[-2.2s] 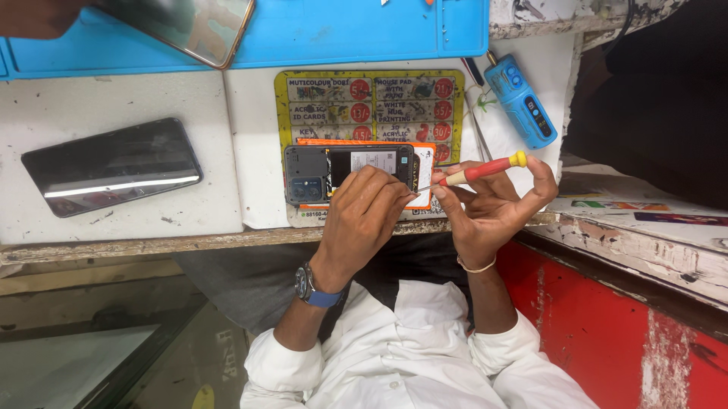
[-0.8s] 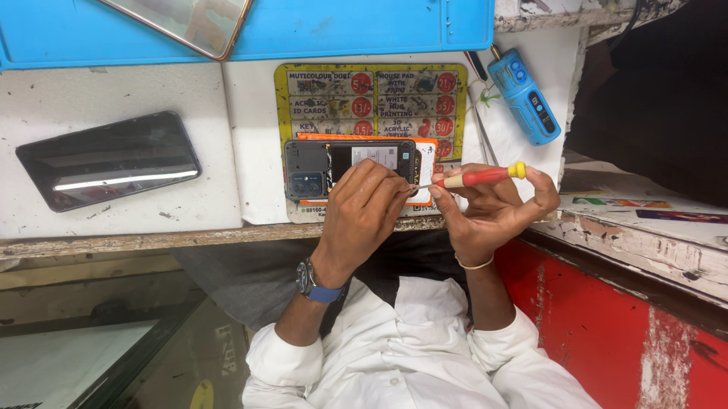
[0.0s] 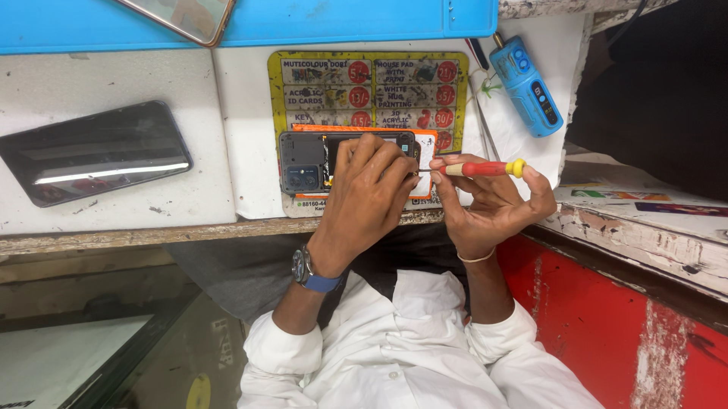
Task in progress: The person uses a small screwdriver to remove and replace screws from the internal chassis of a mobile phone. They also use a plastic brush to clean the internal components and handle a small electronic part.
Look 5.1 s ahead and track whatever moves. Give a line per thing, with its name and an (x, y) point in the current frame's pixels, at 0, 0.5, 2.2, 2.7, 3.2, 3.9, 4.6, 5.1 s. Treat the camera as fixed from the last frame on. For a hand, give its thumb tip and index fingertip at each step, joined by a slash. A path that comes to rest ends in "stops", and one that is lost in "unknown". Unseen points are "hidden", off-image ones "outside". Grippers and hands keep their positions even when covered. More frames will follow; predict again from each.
red screwdriver with yellow cap: (474, 169) (462, 171) (452, 164) (454, 159) (452, 165) (493, 148) (476, 181) (476, 183)
right hand: (440, 171)/(516, 163) (435, 173)/(502, 169) (431, 170)/(472, 157) (432, 166)/(482, 149) (430, 166)/(476, 148) (446, 162)/(540, 134) (432, 188)/(530, 172) (433, 189)/(533, 173)

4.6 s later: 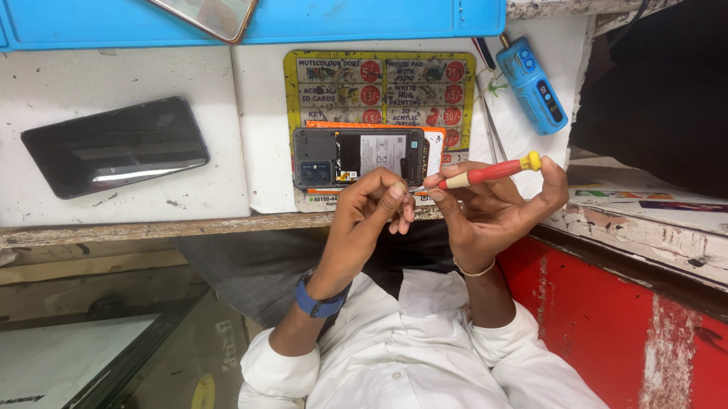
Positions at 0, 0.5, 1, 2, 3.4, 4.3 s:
red screwdriver with yellow cap: (482, 174) (482, 176) (482, 180) (471, 193) (469, 191) (465, 193)
left hand: (397, 186)/(404, 204) (404, 187)/(410, 201) (408, 199)/(411, 188) (411, 193)/(413, 180) (407, 195)/(413, 178) (397, 196)/(414, 177)
right hand: (439, 182)/(535, 164) (440, 183)/(538, 164) (444, 185)/(531, 171) (437, 190)/(516, 191) (439, 188)/(515, 188) (434, 190)/(501, 193)

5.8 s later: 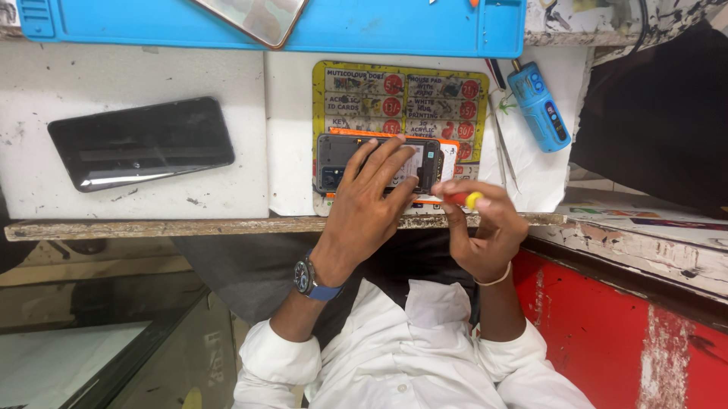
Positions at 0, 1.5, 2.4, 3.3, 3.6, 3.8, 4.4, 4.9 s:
red screwdriver with yellow cap: (456, 199) (455, 199) (457, 198) (466, 185) (466, 195) (470, 187) (490, 171) (488, 173)
left hand: (413, 198)/(413, 177) outside outside outside unknown
right hand: (440, 202)/(484, 201) (427, 204)/(472, 202) (437, 197)/(474, 193) (444, 195)/(486, 179) (444, 194)/(489, 183) (446, 194)/(496, 184) (464, 179)/(531, 154) (459, 184)/(532, 157)

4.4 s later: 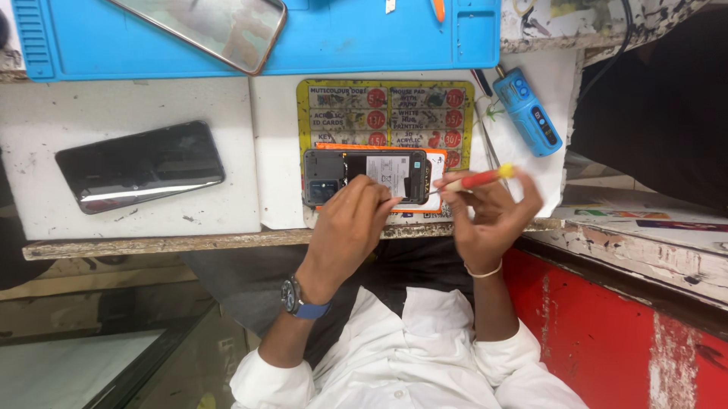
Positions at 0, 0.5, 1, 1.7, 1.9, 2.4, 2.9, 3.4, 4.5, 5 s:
red screwdriver with yellow cap: (472, 181) (470, 182) (471, 184) (465, 196) (470, 198) (467, 204) (462, 206) (450, 208) (448, 200) (444, 210)
left hand: (395, 200)/(382, 196) (411, 206)/(400, 200) (410, 206)/(399, 201) (412, 205)/(403, 198) (416, 205)/(407, 199) (416, 209)/(414, 199) (414, 209)/(414, 198) (405, 200)/(412, 181) outside unknown
right hand: (448, 189)/(510, 163) (443, 194)/(512, 165) (443, 194)/(513, 168) (434, 202)/(504, 185) (439, 203)/(510, 190) (440, 206)/(505, 203) (434, 203)/(497, 202) (434, 214)/(468, 211) (430, 207)/(471, 194) (428, 209)/(464, 200)

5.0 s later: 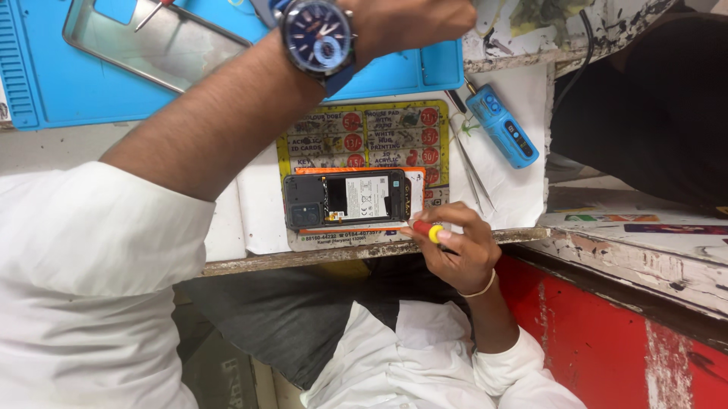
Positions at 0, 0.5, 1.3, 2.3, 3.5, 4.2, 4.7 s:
red screwdriver with yellow cap: (423, 228) (435, 225) (481, 188) (466, 201) (437, 157) (430, 160) (419, 163)
right hand: (409, 226)/(440, 220) (415, 225)/(459, 219) (440, 201)/(522, 177) (429, 208)/(509, 187) (411, 168)/(470, 151) (409, 169)/(457, 151) (402, 167)/(438, 153)

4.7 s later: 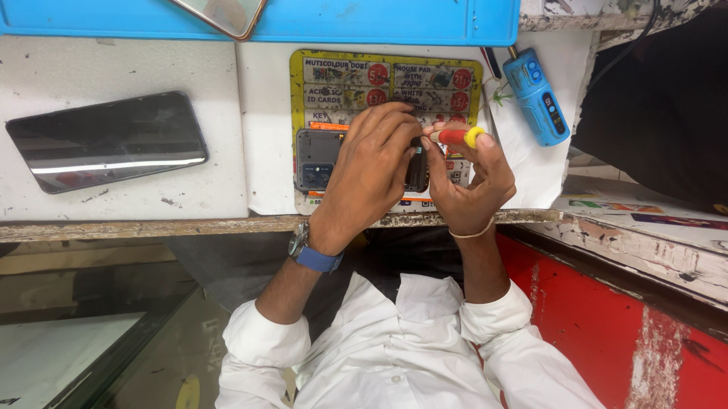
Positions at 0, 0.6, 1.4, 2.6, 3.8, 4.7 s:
red screwdriver with yellow cap: (453, 136) (445, 136) (478, 128) (485, 129) (473, 114) (481, 117)
left hand: (408, 149)/(418, 129) (413, 199)/(413, 127) (417, 196)/(418, 125) (452, 43)/(466, 25) outside outside
right hand: (430, 140)/(479, 124) (421, 141)/(473, 133) (455, 135)/(510, 120) (455, 134)/(520, 112) (451, 127)/(499, 106) (456, 126)/(510, 101)

